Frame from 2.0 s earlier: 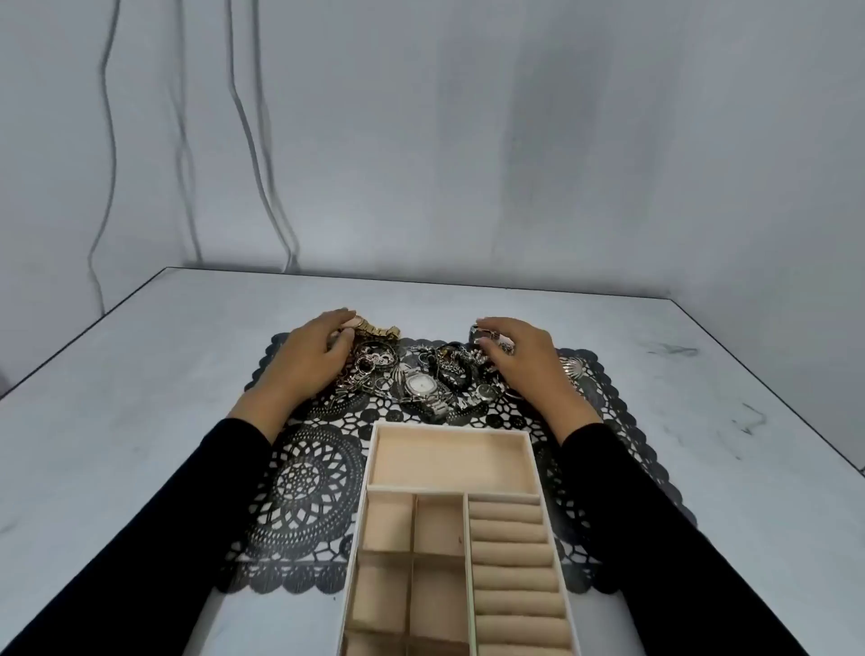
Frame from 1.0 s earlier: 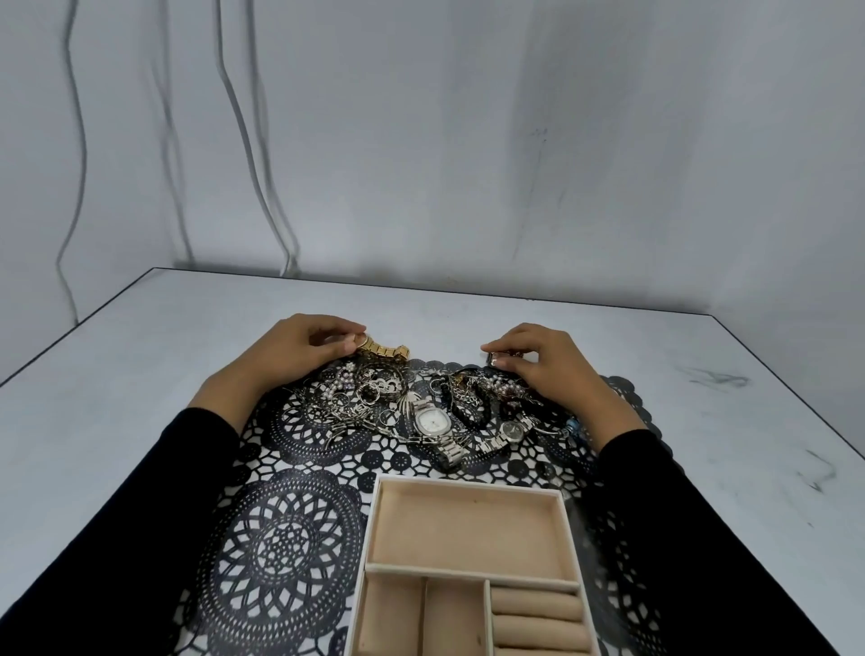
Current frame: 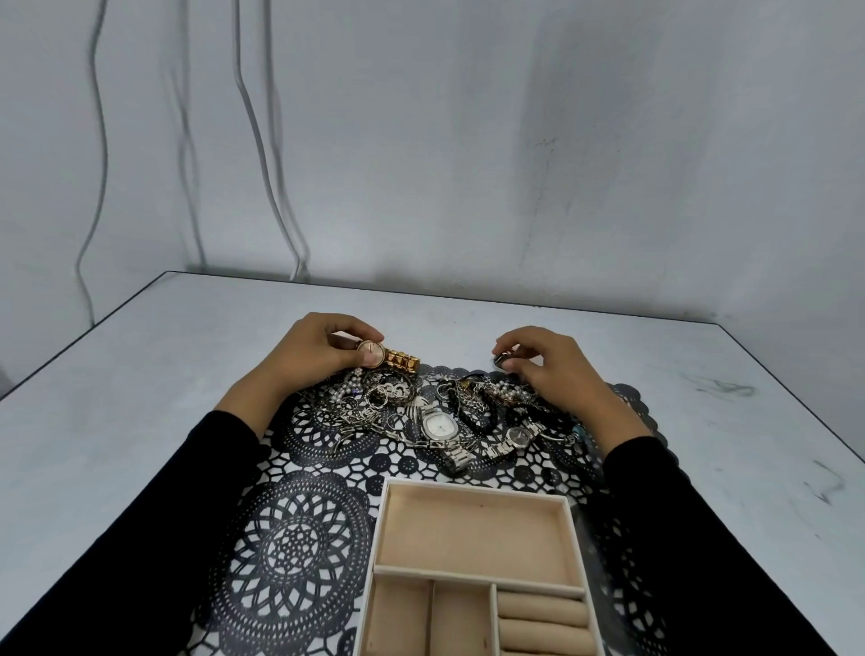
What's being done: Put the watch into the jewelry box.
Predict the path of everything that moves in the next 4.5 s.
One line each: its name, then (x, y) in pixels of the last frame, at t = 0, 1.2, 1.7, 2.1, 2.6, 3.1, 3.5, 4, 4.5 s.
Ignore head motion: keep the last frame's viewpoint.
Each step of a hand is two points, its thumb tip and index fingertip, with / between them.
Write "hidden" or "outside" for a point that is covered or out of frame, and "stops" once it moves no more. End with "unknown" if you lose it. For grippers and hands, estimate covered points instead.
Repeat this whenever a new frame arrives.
gold round watch: (372, 354) (372, 350) (388, 336) (395, 331) (399, 326) (385, 347) (356, 373) (329, 400) (335, 406)
silver rectangular watch: (504, 358) (508, 342) (505, 333) (504, 330) (505, 317) (503, 331) (483, 380) (427, 456) (404, 494)
left hand: (380, 361)/(382, 341) (374, 355)/(376, 352) (391, 339)/(387, 333) (390, 329)/(394, 323) (394, 322)/(399, 311) (376, 341)/(384, 329) (344, 369)/(353, 351) (315, 395)/(322, 381) (321, 402)/(329, 384)
right hand: (506, 365)/(497, 356) (508, 342)/(503, 329) (507, 336)/(504, 321) (505, 332)/(502, 319) (504, 316)/(506, 299) (501, 326)/(501, 304) (479, 368)/(480, 347) (423, 447)/(423, 424) (395, 492)/(398, 467)

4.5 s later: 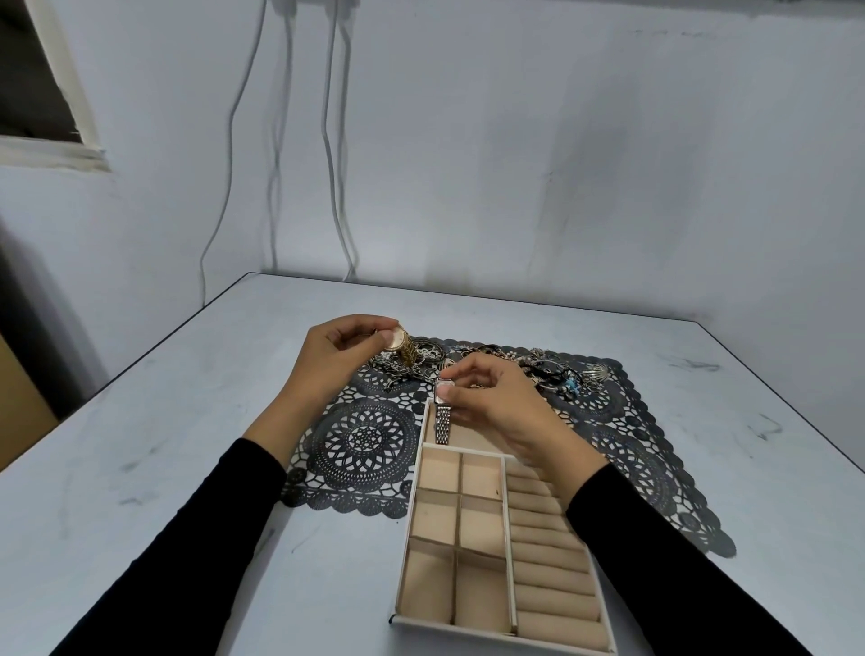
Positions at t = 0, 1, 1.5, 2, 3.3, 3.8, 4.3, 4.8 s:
gold round watch: (397, 339) (399, 344) (397, 343) (398, 344) (399, 344) (400, 342) (426, 351) (459, 376)
silver rectangular watch: (443, 394) (440, 408) (437, 411) (439, 412) stops
left hand: (388, 336)/(393, 325) (389, 340)/(394, 330) (387, 341)/(394, 330) (389, 342)/(394, 331) (389, 342)/(396, 331) (392, 339)/(396, 327) (417, 348)/(424, 335) (448, 369)/(459, 359)
right hand: (437, 396)/(438, 382) (430, 415)/(435, 398) (430, 417)/(432, 399) (434, 414)/(434, 397) (436, 415)/(436, 397) (485, 388)/(478, 377) (594, 442)/(591, 415) (583, 453)/(581, 429)

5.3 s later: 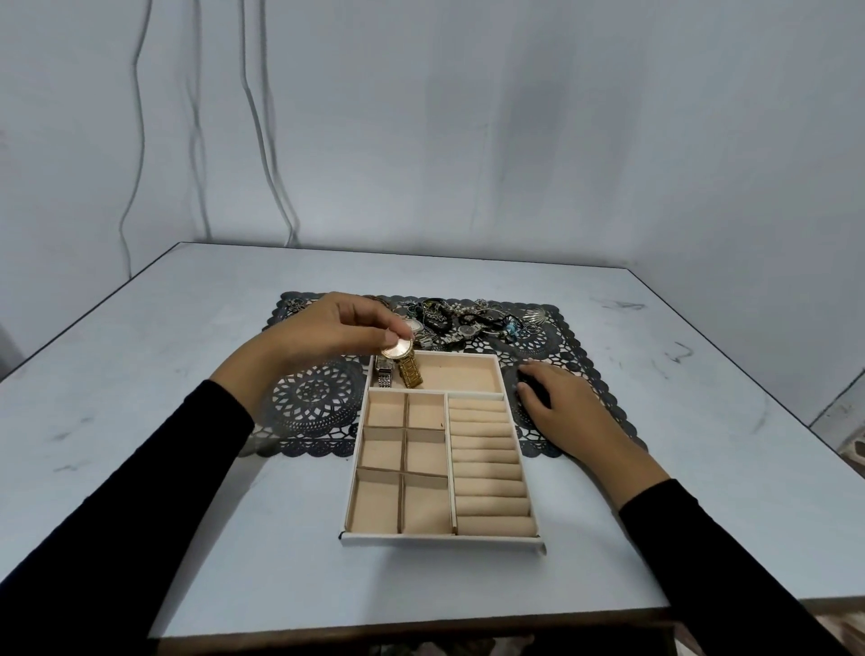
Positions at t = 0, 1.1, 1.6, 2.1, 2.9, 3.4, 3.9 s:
left hand: (396, 341)/(409, 333) (403, 334)/(410, 323) (411, 347)/(412, 337) (411, 351)/(414, 340) (397, 319)/(406, 319) (400, 313)/(403, 309) (420, 326)/(414, 318)
right hand: (520, 386)/(519, 367) (520, 386)/(519, 368) (520, 386)/(518, 367) (521, 387)/(520, 368) (525, 366)/(519, 350) (476, 322)/(475, 315) (461, 329)/(461, 316)

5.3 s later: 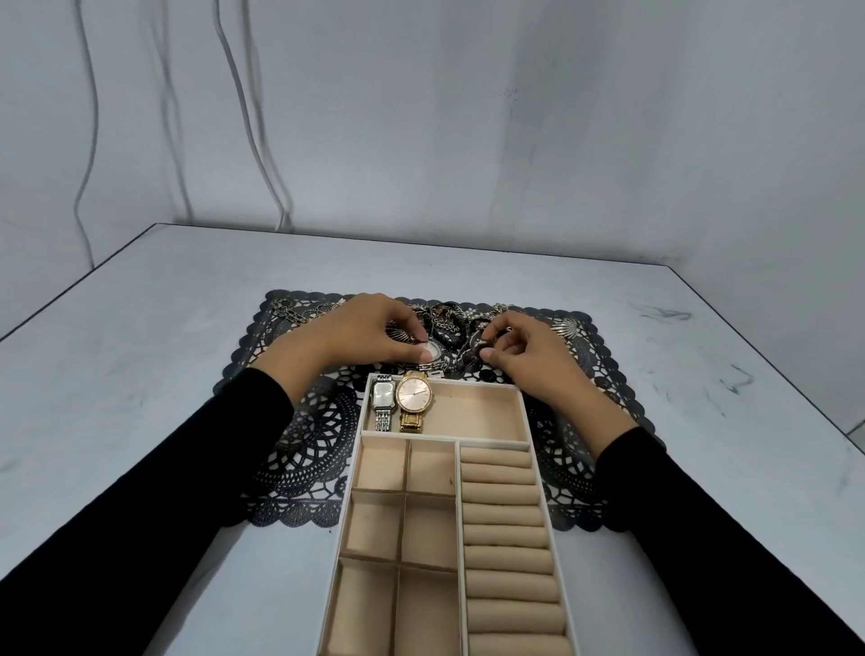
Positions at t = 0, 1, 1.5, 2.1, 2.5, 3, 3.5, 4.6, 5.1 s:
large silver watch with white dial: (430, 352) (427, 347) (428, 348) (431, 347) (430, 349) (428, 348) (415, 310) (363, 332) (356, 335)
slim silver watch with dark dial: (482, 349) (482, 344) (478, 339) (483, 325) (491, 323) (486, 325) (482, 316) (456, 362) (448, 386)
left hand: (433, 354)/(427, 340) (420, 315)/(429, 317) (422, 316)/(436, 322) (440, 343)/(445, 324) (435, 342)/(444, 340) (430, 336)/(444, 339) (415, 296)/(430, 295) (361, 316)/(370, 299) (356, 319)/(362, 303)
right hand: (482, 353)/(486, 343) (484, 344)/(485, 336) (479, 342)/(483, 331) (487, 324)/(485, 313) (489, 321)/(489, 315) (488, 324)/(484, 317) (489, 310)/(484, 303) (462, 358)/(453, 342) (450, 381)/(441, 369)

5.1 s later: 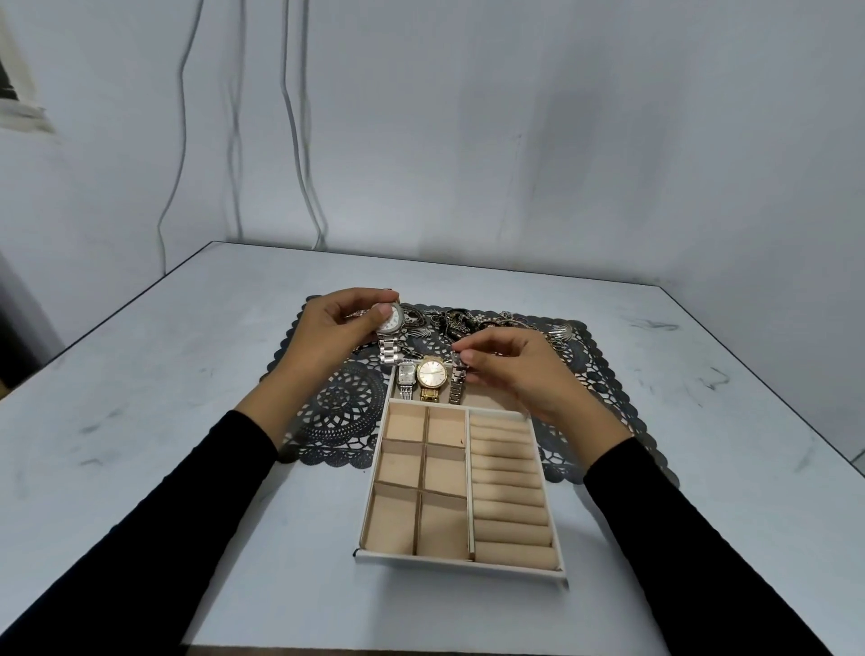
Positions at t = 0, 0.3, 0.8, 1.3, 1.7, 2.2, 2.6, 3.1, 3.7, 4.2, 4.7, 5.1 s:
large silver watch with white dial: (389, 319) (393, 321) (396, 325) (398, 327) (398, 328) (397, 329) (397, 327) (412, 323) (454, 334) (489, 366) (482, 381) (485, 381)
slim silver watch with dark dial: (461, 360) (459, 363) (456, 371) (456, 370) (454, 371) (453, 374) (452, 384) stops
left hand: (388, 308)/(394, 295) (391, 309)/(397, 296) (395, 315)/(402, 301) (397, 316)/(404, 303) (397, 318)/(404, 304) (396, 318)/(403, 303) (396, 314)/(403, 301) (411, 315)/(418, 298) (456, 327)/(462, 312) (495, 359)/(505, 344) (481, 369)/(495, 358) (485, 371)/(495, 356)
right hand: (463, 359)/(456, 349) (461, 365)/(454, 356) (460, 371)/(452, 360) (456, 370)/(451, 352) (453, 371)/(450, 353) (453, 376)/(449, 358) (481, 353)/(477, 341) (550, 383)/(543, 369) (548, 403)/(546, 386) stops

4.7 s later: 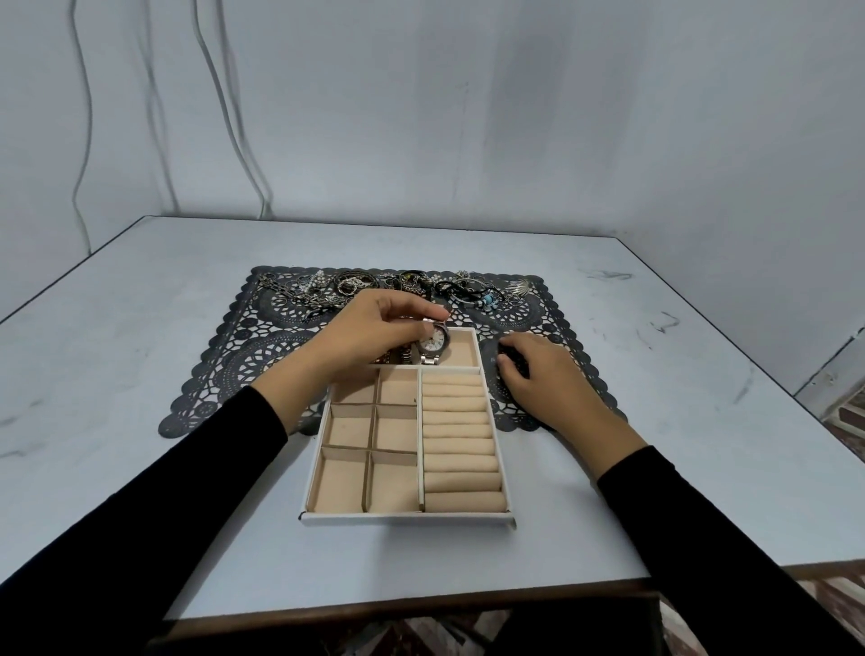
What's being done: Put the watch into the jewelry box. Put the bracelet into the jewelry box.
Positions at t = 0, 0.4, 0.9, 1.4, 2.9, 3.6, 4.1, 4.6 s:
black beaded bracelet: (412, 288) (412, 288) (412, 288) (412, 288) (412, 288) (416, 289) (418, 284) (405, 267)
left hand: (431, 327)/(444, 314) (435, 329)/(445, 313) (436, 331)/(446, 313) (434, 332)/(443, 314) (391, 283)/(402, 276) (404, 297)/(412, 292) (408, 280)/(414, 279) (399, 242)/(404, 242)
right hand: (501, 355)/(500, 338) (500, 355)/(500, 339) (501, 356)/(500, 339) (501, 354)/(501, 339) (476, 297)/(472, 286) (465, 287)/(459, 285) stops

